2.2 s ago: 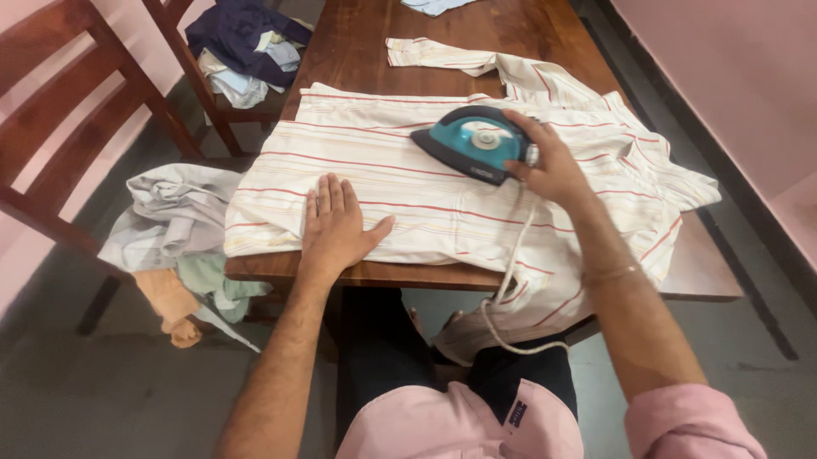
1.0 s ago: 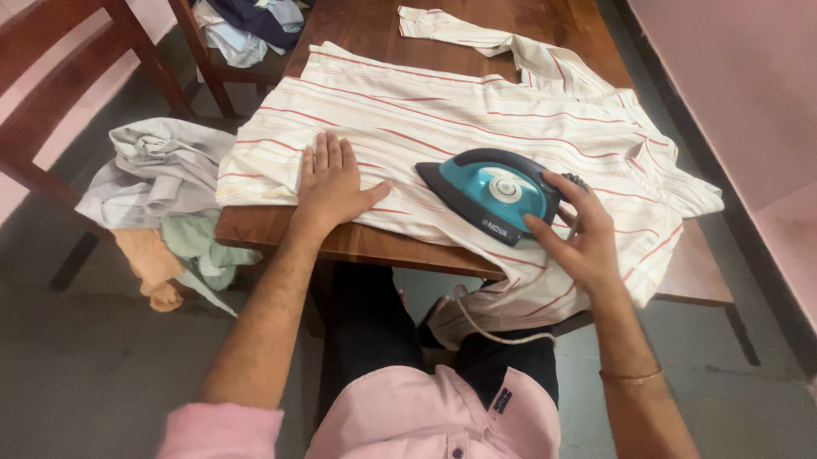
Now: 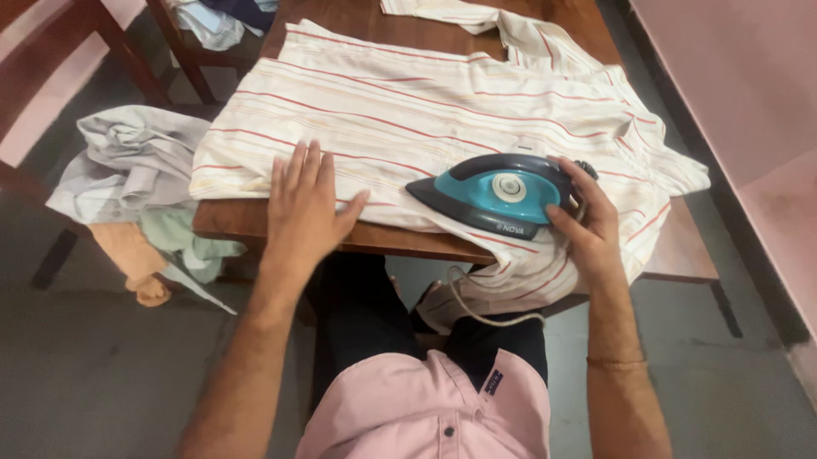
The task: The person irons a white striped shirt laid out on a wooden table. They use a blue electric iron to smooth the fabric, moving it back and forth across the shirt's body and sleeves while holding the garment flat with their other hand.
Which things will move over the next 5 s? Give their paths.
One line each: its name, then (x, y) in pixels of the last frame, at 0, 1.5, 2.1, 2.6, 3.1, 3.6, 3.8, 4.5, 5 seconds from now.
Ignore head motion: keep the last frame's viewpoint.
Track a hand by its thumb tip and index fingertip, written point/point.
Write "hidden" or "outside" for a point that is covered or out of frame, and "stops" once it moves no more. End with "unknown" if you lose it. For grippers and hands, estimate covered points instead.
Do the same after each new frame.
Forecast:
blue electric iron: (500, 196) (421, 148) (348, 155) (343, 133) (347, 114) (349, 151) (350, 132) (419, 183) (432, 137)
left hand: (363, 191)/(322, 149) (468, 107)/(442, 118) (362, 101)/(344, 77) (347, 88)/(336, 91) (356, 68)/(348, 68) (351, 101)/(347, 107) (356, 76)/(349, 90) (444, 128)/(432, 138) (448, 90)/(445, 93)
right hand: (548, 211)/(567, 159) (535, 183)/(555, 155) stops

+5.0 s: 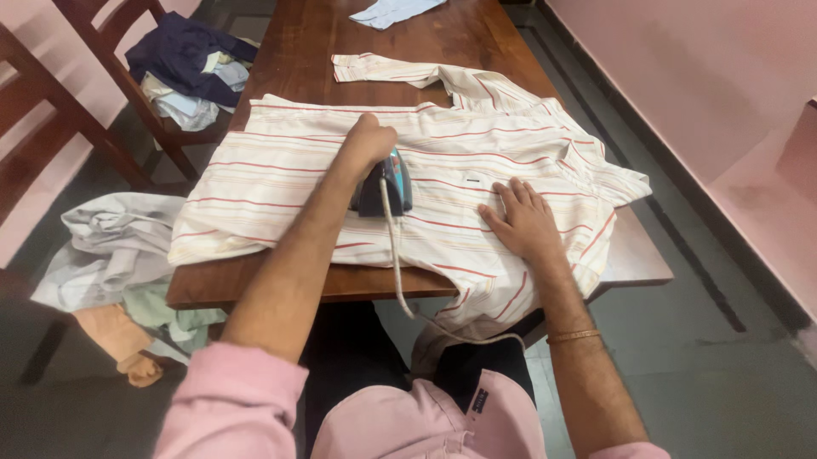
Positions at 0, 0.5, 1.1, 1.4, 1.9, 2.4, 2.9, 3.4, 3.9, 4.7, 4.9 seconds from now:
blue electric iron: (384, 179) (456, 225) (460, 189) (449, 190) (312, 212) (273, 180) (238, 199) (300, 186) (343, 182) (404, 193) (405, 181)
left hand: (389, 136)/(389, 138) (473, 175)/(467, 184) (470, 143)/(466, 146) (459, 144)/(454, 148) (316, 166)/(308, 161) (271, 132)/(275, 138) (237, 153)/(241, 163) (299, 138)/(303, 144) (348, 139)/(346, 139) (415, 149)/(410, 153) (412, 134)/(410, 137)

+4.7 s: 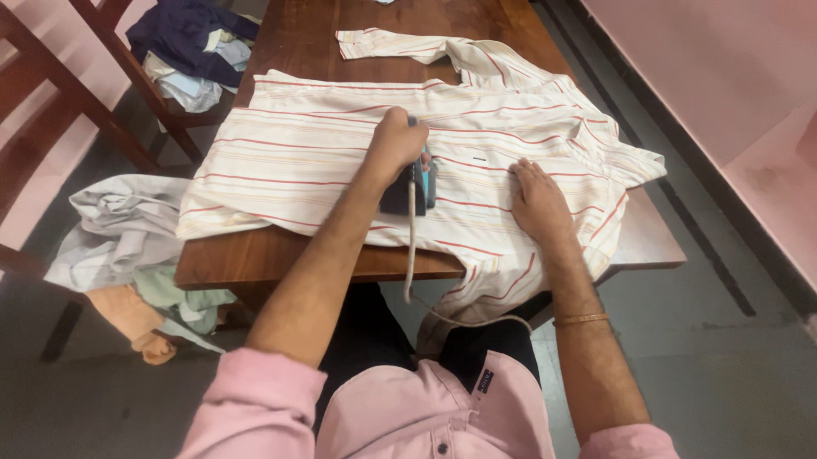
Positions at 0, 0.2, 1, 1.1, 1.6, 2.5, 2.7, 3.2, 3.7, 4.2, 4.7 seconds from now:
blue electric iron: (412, 173) (414, 161) (458, 171) (451, 162) (458, 202) (454, 185) (394, 179) (344, 194) (306, 199) (392, 184) (380, 190)
left hand: (424, 127)/(419, 132) (421, 112)/(419, 115) (472, 121)/(463, 123) (465, 109)/(457, 113) (482, 173)/(481, 153) (475, 146)/(468, 149) (409, 141)/(407, 146) (364, 158)/(359, 164) (317, 171)/(324, 157) (429, 165)/(414, 140) (416, 172)/(401, 151)
right hand: (521, 187)/(514, 165) (520, 188)/(514, 168) (521, 193)/(515, 168) (521, 193)/(514, 168) (522, 188)/(517, 165) (544, 181)/(546, 154) (507, 186)/(519, 165) stops

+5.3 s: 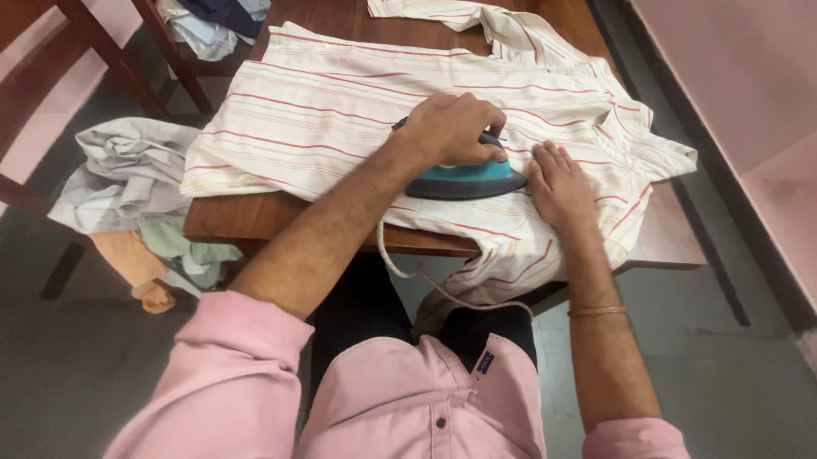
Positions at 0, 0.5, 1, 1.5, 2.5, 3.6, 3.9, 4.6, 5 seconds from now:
blue electric iron: (462, 170) (365, 145) (436, 145) (384, 149) (445, 193) (281, 129) (270, 131) (282, 125) (299, 162)
left hand: (498, 162)/(488, 137) (395, 132)/(381, 109) (476, 134)/(464, 110) (416, 136)/(401, 116) (485, 189)/(470, 163) (295, 78)/(277, 74) (274, 90)/(266, 81) (284, 80)/(269, 75) (314, 109)/(299, 116)

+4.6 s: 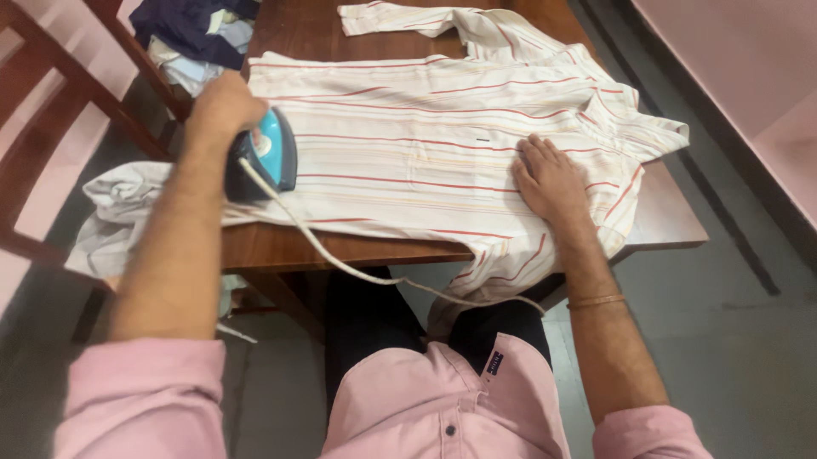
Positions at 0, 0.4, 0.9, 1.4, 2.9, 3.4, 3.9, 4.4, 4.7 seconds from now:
blue electric iron: (263, 153) (280, 187) (294, 154) (455, 169) (566, 153) (533, 177) (514, 166) (532, 177) (499, 183)
left hand: (258, 110)/(244, 108) (287, 135)/(274, 142) (291, 96)/(294, 94) (452, 101)/(463, 120) (348, 181)/(331, 154) stops
right hand: (517, 163)/(523, 141) (513, 165)/(519, 143) (516, 162)/(522, 141) (492, 119)/(496, 110) (565, 123)/(570, 100) (520, 153)/(516, 125) (494, 142)/(493, 116) (517, 164)/(497, 135) (503, 177)/(468, 153)

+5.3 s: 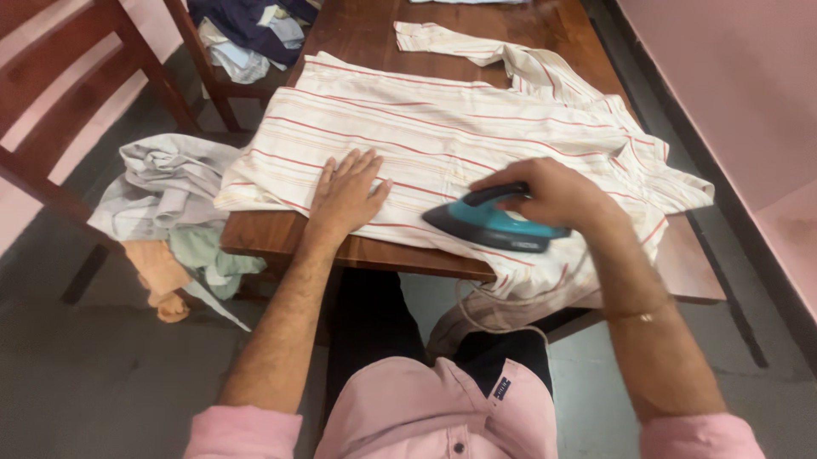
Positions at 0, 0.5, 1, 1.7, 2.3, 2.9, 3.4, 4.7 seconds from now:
blue electric iron: (498, 218) (536, 213) (475, 196) (529, 197) (476, 175) (566, 191) (468, 173) (495, 227)
right hand: (506, 210)/(474, 184) (535, 201)/(517, 171) (471, 182)/(453, 154) (528, 182)/(512, 155) (472, 161)/(460, 135) (565, 172)/(553, 144) (465, 154)/(453, 128) (503, 216)/(478, 191)

